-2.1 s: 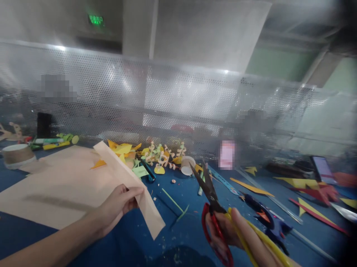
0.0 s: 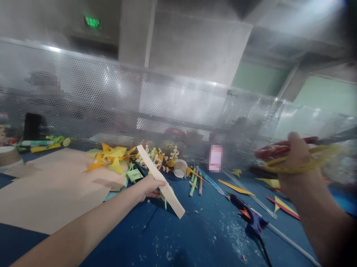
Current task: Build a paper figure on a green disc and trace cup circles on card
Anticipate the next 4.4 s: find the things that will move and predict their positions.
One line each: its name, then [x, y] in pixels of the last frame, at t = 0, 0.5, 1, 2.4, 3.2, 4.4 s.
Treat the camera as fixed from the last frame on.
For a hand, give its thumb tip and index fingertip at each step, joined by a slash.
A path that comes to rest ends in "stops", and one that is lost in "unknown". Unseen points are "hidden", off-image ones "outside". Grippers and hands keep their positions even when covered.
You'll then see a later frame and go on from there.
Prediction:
red and yellow handled scissors: [310, 147] [230, 160] [184, 206] [179, 209] [179, 207] [177, 210]
wide peach paper strip: [161, 181] [139, 156] [118, 150] [125, 156] [125, 156] [131, 157]
left hand: [170, 186]/[169, 185] [151, 159]/[151, 159] [135, 157]/[135, 157] [138, 163]/[141, 156] [137, 162]/[140, 156] [144, 170]/[141, 176]
right hand: [284, 137]/[280, 146] [224, 152]/[211, 168] [184, 204]/[191, 235] [179, 216]/[192, 234] [179, 213]/[187, 228] [182, 222]/[176, 236]

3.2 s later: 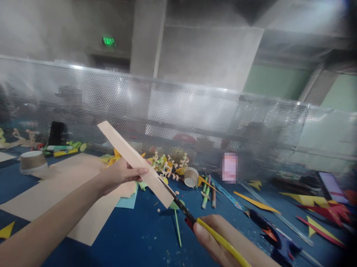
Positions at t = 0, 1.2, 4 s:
red and yellow handled scissors: [192, 219] [191, 223] [190, 226]
wide peach paper strip: [137, 162] [143, 163] [155, 178]
left hand: [149, 169]/[152, 163] [156, 178]/[153, 183] [160, 186]/[163, 183]
right hand: [193, 225]/[201, 243] [196, 236]/[189, 251] [186, 243]/[177, 232]

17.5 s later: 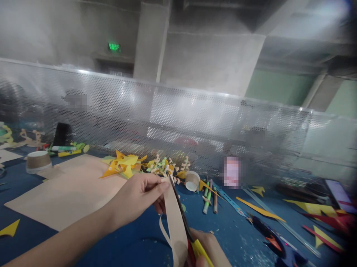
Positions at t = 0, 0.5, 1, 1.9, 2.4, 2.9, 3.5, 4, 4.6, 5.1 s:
red and yellow handled scissors: hidden hidden [229, 203] [277, 191] hidden hidden [238, 222] stops
wide peach paper strip: [176, 225] [148, 232] [99, 224] [105, 224] stops
thin peach paper strip: [164, 231] [166, 236] [166, 236] [162, 210] [163, 215] [166, 200] [175, 193] [95, 125] [150, 153] [178, 209]
green paper disc with stem: [182, 208] [182, 208] [182, 208] [182, 208] [182, 208] [179, 212] [177, 209] [190, 195] [178, 204] [182, 212]
left hand: [173, 185]/[170, 206] [162, 198]/[149, 210] [117, 177]/[111, 174] [189, 228]/[189, 234] [180, 221]/[182, 230] [181, 199]/[179, 208] [178, 192]/[177, 203] [98, 115]/[108, 118] [150, 155]/[153, 162] [173, 205]/[173, 213]

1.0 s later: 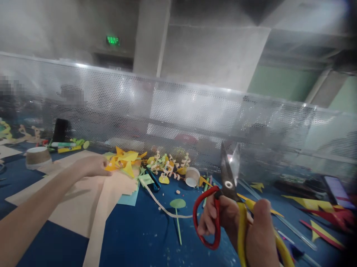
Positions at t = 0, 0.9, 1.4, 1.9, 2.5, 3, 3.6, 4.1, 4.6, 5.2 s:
red and yellow handled scissors: [231, 199] [282, 187] hidden hidden [239, 217] stops
thin peach paper strip: [165, 211] [162, 206] [163, 210] [166, 196] [175, 189] [91, 119] [149, 148] [178, 204] [142, 226] [139, 236]
green paper disc with stem: [177, 205] [177, 205] [177, 205] [180, 207] [177, 204] [190, 190] [178, 200] [182, 207] [177, 207] [176, 214]
left hand: [117, 173]/[111, 170] [188, 223]/[189, 229] [180, 215]/[182, 225] [181, 194]/[179, 204] [178, 188]/[177, 198] [95, 108]/[106, 112] [149, 150]/[153, 157] [173, 201]/[173, 208] [165, 198]/[164, 206] [171, 212]/[176, 206]
right hand: [270, 200]/[216, 221] [315, 178]/[258, 203] unknown

